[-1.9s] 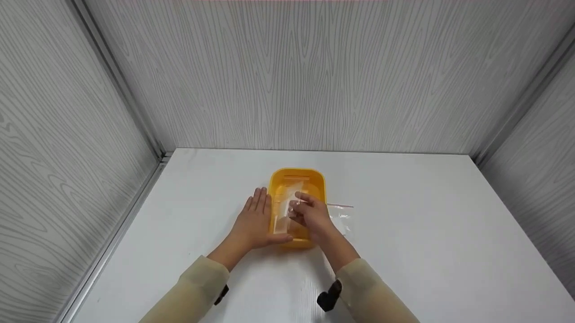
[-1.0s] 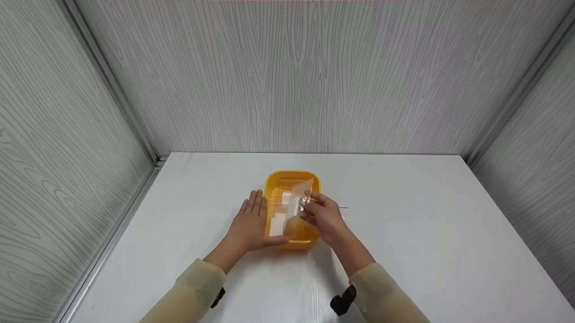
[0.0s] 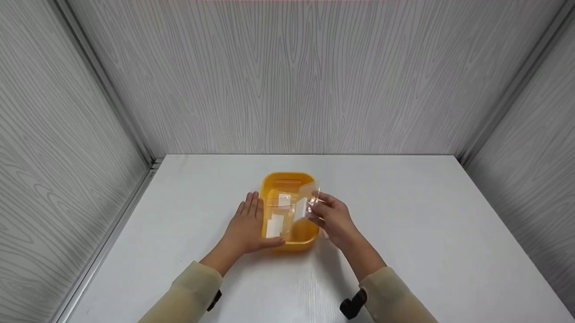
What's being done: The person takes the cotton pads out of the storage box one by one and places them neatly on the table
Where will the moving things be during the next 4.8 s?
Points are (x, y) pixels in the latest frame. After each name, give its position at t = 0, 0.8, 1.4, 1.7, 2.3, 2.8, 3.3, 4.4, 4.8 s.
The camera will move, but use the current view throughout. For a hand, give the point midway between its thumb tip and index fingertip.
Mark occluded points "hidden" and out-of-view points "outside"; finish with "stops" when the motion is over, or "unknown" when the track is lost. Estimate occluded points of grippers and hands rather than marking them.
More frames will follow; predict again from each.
clear zip bag with white cotton pad: (305, 206) (309, 202) (318, 204) (325, 205) (335, 205) (344, 204) (350, 207) (362, 211) (362, 215)
right hand: (309, 193) (312, 191) (322, 193) (329, 194) (338, 195) (347, 195) (352, 198) (364, 204) (365, 207)

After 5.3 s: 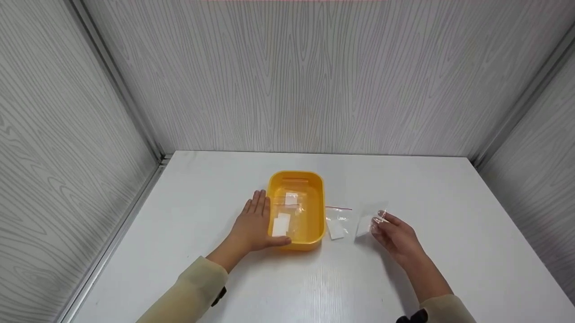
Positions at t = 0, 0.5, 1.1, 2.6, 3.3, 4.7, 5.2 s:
right hand: (374, 213) (377, 218) (376, 221) (382, 219) (384, 218) (345, 202) (323, 199)

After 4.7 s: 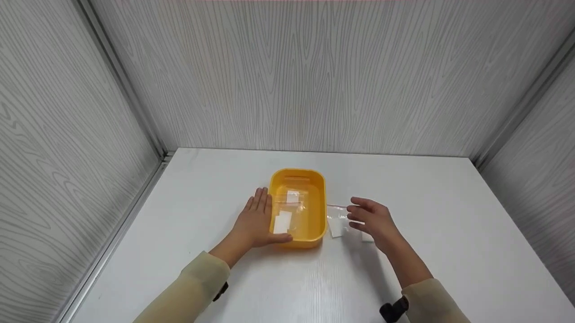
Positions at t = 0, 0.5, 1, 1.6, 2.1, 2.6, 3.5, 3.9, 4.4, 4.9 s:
right hand: (346, 200) (325, 197) (313, 198) (305, 198) (297, 198) (293, 199) (299, 197) (292, 200) (285, 204) (288, 198)

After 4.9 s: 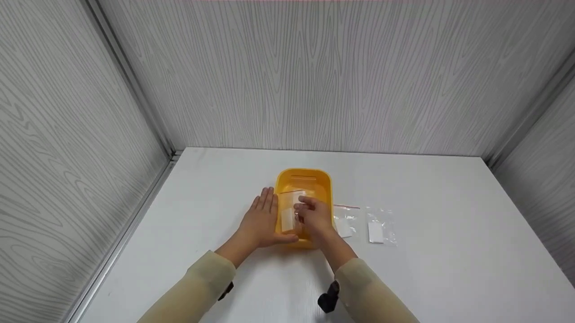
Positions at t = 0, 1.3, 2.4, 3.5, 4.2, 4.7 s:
red-striped zip bag with white cotton pad: (291, 213) (304, 208) (319, 210) (333, 210) (344, 210) (352, 210)
right hand: (294, 198) (309, 193) (324, 195) (338, 195) (350, 197) (359, 198)

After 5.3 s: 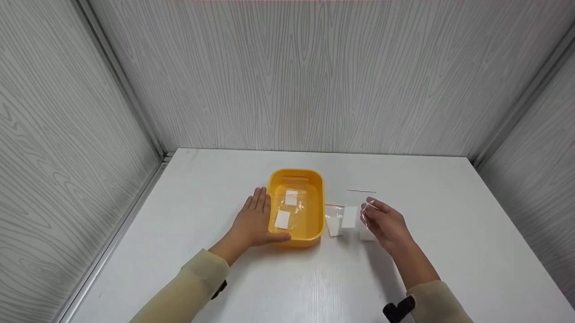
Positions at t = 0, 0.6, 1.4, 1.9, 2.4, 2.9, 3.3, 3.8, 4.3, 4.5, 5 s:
red-striped zip bag with white cotton pad: (356, 212) (366, 213) (378, 216) (386, 219) (392, 223) (394, 225) (397, 227) (398, 230) stops
right hand: (361, 200) (372, 202) (384, 204) (391, 207) (396, 212) (398, 214) (403, 215) (406, 219) (408, 220) stops

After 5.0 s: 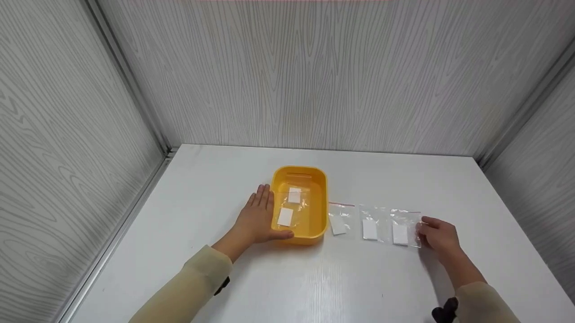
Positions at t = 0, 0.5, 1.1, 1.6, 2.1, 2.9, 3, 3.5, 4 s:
right hand: (416, 219) (418, 215) (417, 214) (406, 209) (390, 204) (347, 197) (343, 196) (320, 191) (304, 190)

